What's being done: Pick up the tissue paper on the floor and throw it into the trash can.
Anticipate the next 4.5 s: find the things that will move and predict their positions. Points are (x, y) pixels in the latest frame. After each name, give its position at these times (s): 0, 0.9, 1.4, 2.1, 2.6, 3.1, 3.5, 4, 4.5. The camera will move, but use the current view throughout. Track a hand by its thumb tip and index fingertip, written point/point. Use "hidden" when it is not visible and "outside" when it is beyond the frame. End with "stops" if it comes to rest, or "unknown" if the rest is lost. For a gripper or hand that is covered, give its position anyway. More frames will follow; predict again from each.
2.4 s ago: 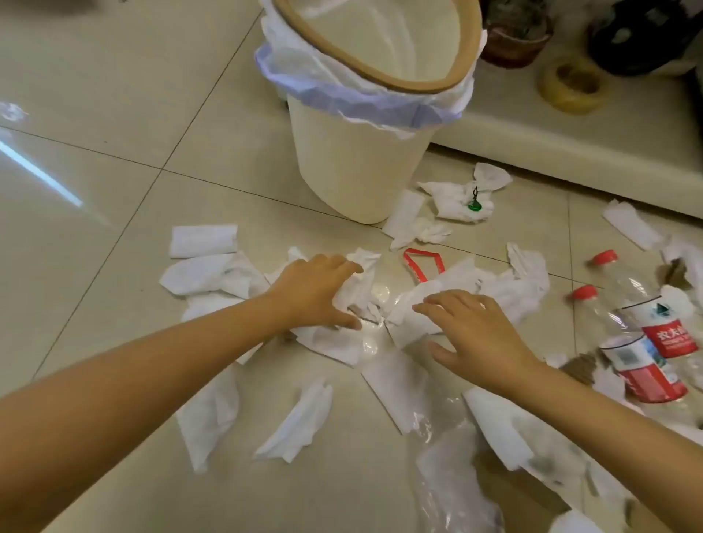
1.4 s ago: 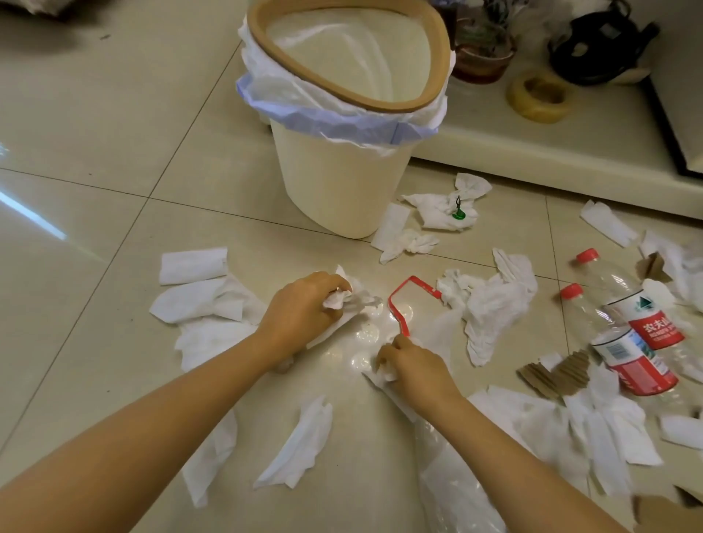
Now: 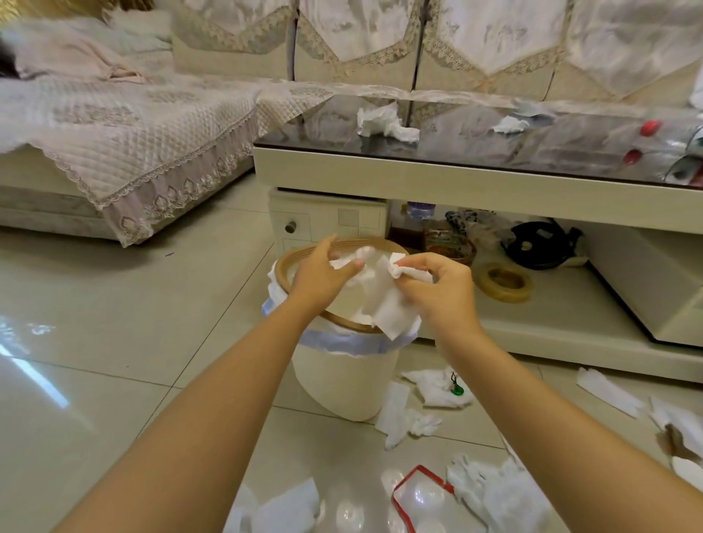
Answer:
bunch of white tissues: (275, 513) (275, 513) (275, 513) outside (188, 529) (174, 508) (194, 486) (190, 488) (211, 443)
long creased white tissue: hidden outside outside (265, 466) (266, 467) (290, 514) (285, 522) outside (302, 510)
left hand: (362, 258)/(338, 235) (284, 420)/(288, 401) outside/(233, 482) (188, 494)/(188, 500) (195, 519)/(209, 509) (179, 480)/(179, 479) (214, 479)/(199, 454) (202, 463)/(193, 464) (224, 421)/(221, 417)
right hand: (398, 272)/(395, 266) (313, 441)/(305, 415) outside/(262, 526) outside/(257, 486) outside/(270, 453) (292, 486)/(287, 493) (291, 514)/(283, 507) outside (318, 500)/(303, 495)

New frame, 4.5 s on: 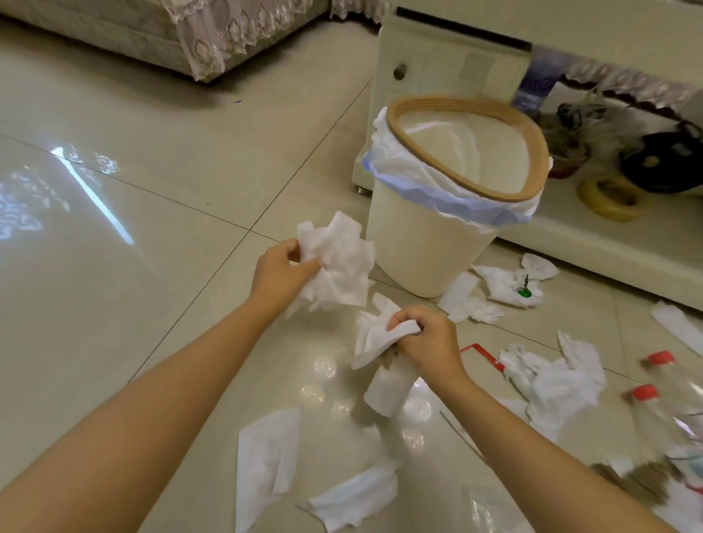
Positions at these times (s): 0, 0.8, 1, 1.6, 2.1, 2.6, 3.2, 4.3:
bunch of white tissues: (334, 264) (488, 63) (487, 116) hidden hidden hidden hidden hidden
long creased white tissue: (384, 346) (525, 157) (532, 126) (480, 123) hidden hidden hidden hidden
tissue wad with green piece: (509, 286) (509, 286) (509, 286) (509, 286) (509, 286) (509, 286) (503, 285) (483, 307)
left hand: (318, 260)/(314, 257) (450, 89)/(445, 95) (449, 81)/(438, 102) (466, 119)/(459, 99) (382, 210)/(378, 205) (378, 292)/(368, 260) (484, 298)/(481, 280) (456, 307)/(463, 298)
right hand: (398, 342)/(389, 335) (545, 130)/(536, 123) (561, 101)/(550, 93) (494, 128)/(501, 97) (469, 193)/(465, 172) (477, 312)/(463, 290) (507, 324)/(508, 296) (510, 315)/(498, 301)

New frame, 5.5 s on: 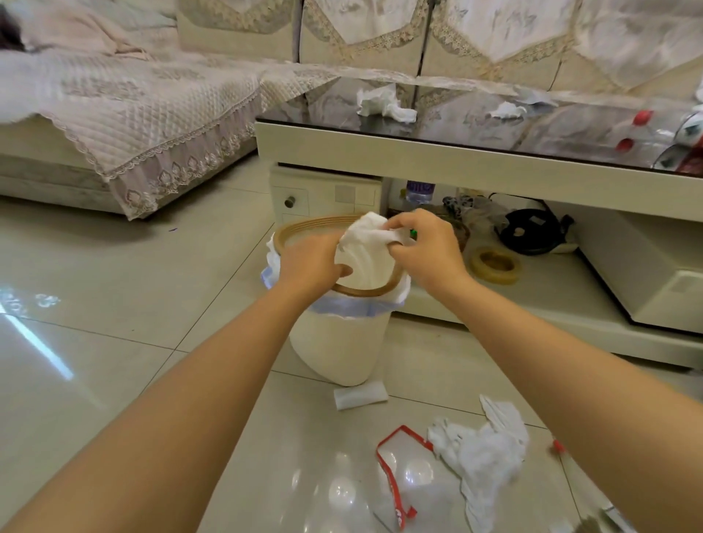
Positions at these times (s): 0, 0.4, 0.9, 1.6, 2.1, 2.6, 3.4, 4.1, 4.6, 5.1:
red plastic strip: (388, 464) (388, 464) (388, 464) (421, 477) hidden hidden hidden hidden hidden hidden
flat triangular tissue: (423, 508) (423, 508) (423, 508) (420, 521) (433, 461) (444, 465) (388, 436) (369, 425) (356, 407) (395, 281)
large crumpled tissue: (478, 459) (478, 459) (478, 459) (478, 459) (473, 465) (471, 477) (437, 460) (434, 461) (428, 443) (440, 339)
left hand: (350, 261)/(342, 237) (333, 271)/(326, 260) (384, 375)/(381, 364) (449, 509)/(429, 428) (429, 466)/(437, 441) (450, 483)/(444, 445) (375, 435)/(383, 429) (358, 425)/(364, 412) (344, 411)/(349, 400) (379, 283)/(389, 272)
right hand: (390, 241)/(381, 223) (367, 273)/(361, 265) (415, 381)/(414, 380) (472, 452)/(467, 445) (489, 476)/(485, 446) (481, 490)/(478, 474) (447, 476)/(443, 458) (448, 467)/(448, 432) (440, 417)/(452, 439) (430, 326)/(432, 316)

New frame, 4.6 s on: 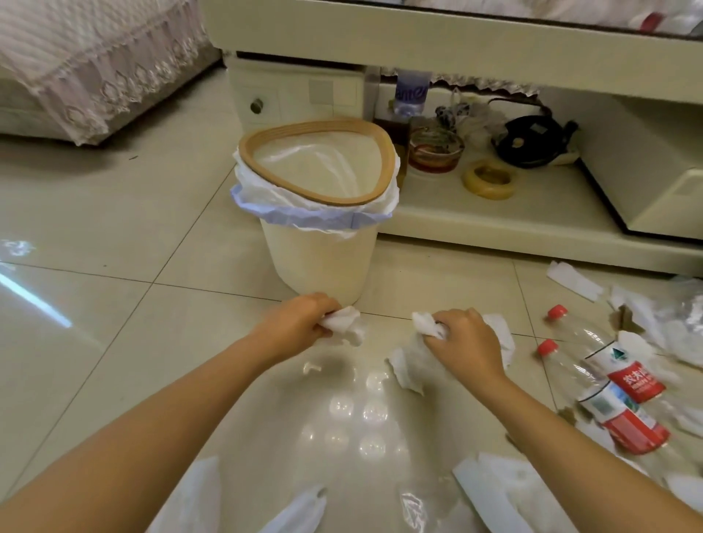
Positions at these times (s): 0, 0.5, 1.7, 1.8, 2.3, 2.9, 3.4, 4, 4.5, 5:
flat triangular tissue: (344, 323) (379, 165) hidden hidden hidden hidden hidden hidden hidden hidden
large crumpled tissue: (417, 352) (431, 240) hidden hidden hidden hidden hidden hidden hidden hidden
small crumpled tissue: (500, 335) (500, 335) (500, 335) (500, 335) (500, 335) (500, 335) (500, 335) (474, 340) (412, 264) (352, 144)
long flat tissue: (192, 500) (192, 500) (192, 500) (192, 500) (172, 509) (293, 471) (354, 378) (392, 359) (355, 286) (321, 151)
narrow crumpled tissue: (299, 512) (299, 512) (299, 512) (299, 512) (299, 512) (313, 448) (345, 417) (390, 396) stops
small folded tissue scrap: hidden (402, 372) (402, 372) (402, 372) (402, 372) (399, 369) (426, 353) hidden hidden hidden
left hand: (332, 328)/(336, 318) (361, 182)/(372, 169) (256, 264)/(253, 246) (254, 319)/(252, 299) (282, 519)/(227, 449) (306, 445)/(308, 400) (361, 384)/(371, 358) (398, 365)/(410, 346) (358, 271)/(368, 260) (318, 142)/(311, 80)
right hand: (429, 328)/(441, 346) (420, 230)/(422, 219) (298, 250)/(297, 246) (301, 308)/(299, 303) (365, 434)/(361, 424) (406, 391)/(391, 356) (438, 371)/(426, 360) (484, 361)/(476, 345) (418, 277)/(413, 257) (355, 147)/(354, 97)

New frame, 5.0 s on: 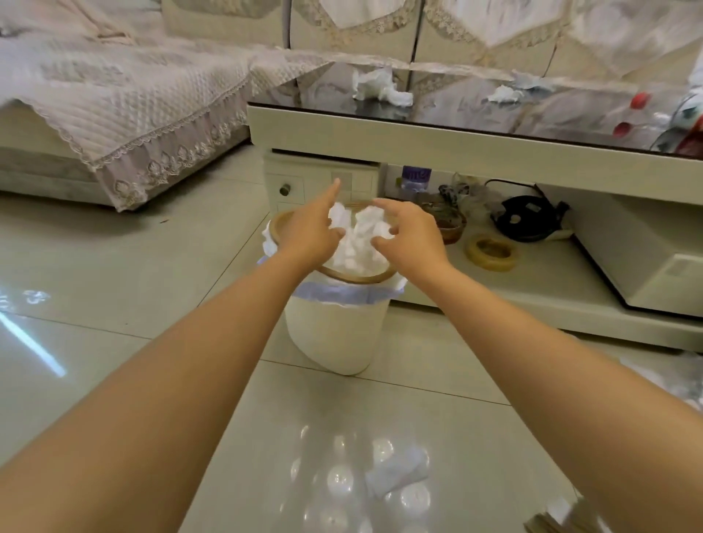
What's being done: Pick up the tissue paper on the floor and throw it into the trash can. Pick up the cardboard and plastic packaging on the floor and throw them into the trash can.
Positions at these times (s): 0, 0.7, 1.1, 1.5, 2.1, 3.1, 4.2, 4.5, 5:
narrow crumpled tissue: (398, 470) (398, 470) (433, 487) hidden hidden hidden hidden hidden hidden
clear plastic bag: outside outside outside outside outside (423, 318) hidden hidden hidden
wide rumpled tissue: outside outside outside outside outside (472, 383) (362, 255) hidden hidden
left hand: (342, 228)/(338, 179) (431, 453)/(432, 406) outside/(429, 464) outside outside (396, 315)/(398, 308) (344, 225)/(338, 209) (427, 331)/(430, 311) outside
right hand: (374, 235)/(373, 194) (493, 445)/(490, 423) outside outside outside (469, 374)/(467, 356) (370, 236)/(371, 212) (436, 344)/(432, 328) outside

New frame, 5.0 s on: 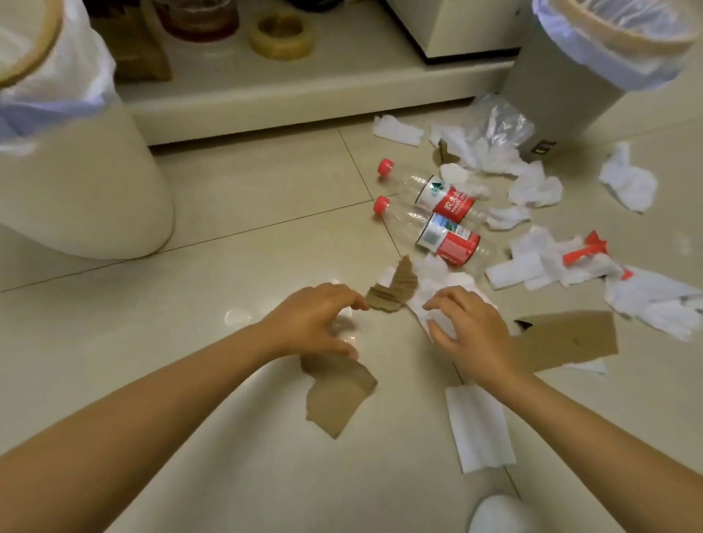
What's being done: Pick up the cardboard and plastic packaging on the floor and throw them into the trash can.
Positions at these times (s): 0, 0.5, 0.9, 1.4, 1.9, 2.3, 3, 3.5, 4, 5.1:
torn brown cardboard piece: (336, 390) (400, 325) (392, 332) (379, 333) (325, 325) (319, 333) (240, 302) outside outside hidden
pleated white tissue: (437, 288) (437, 288) (435, 300) (416, 308) (374, 302) (378, 321) (296, 279) (25, 30) outside hidden
small rounded white tissue: (464, 297) (464, 297) (464, 297) (464, 297) (437, 324) (423, 318) (337, 288) (72, 44) outside hidden
left hand: (362, 351)/(369, 307) (407, 309)/(418, 280) (405, 326)/(421, 280) (387, 316)/(385, 295) (332, 305)/(334, 287) (328, 311)/(341, 304) (249, 277)/(260, 267) outside outside (286, 107)/(274, 97)
right hand: (430, 322)/(426, 310) (471, 344)/(475, 314) (432, 335)/(462, 290) (439, 328)/(437, 325) (435, 336)/(434, 295) (419, 326)/(411, 281) (341, 288)/(333, 277) (109, 60)/(111, 44) outside (310, 149)/(294, 117)

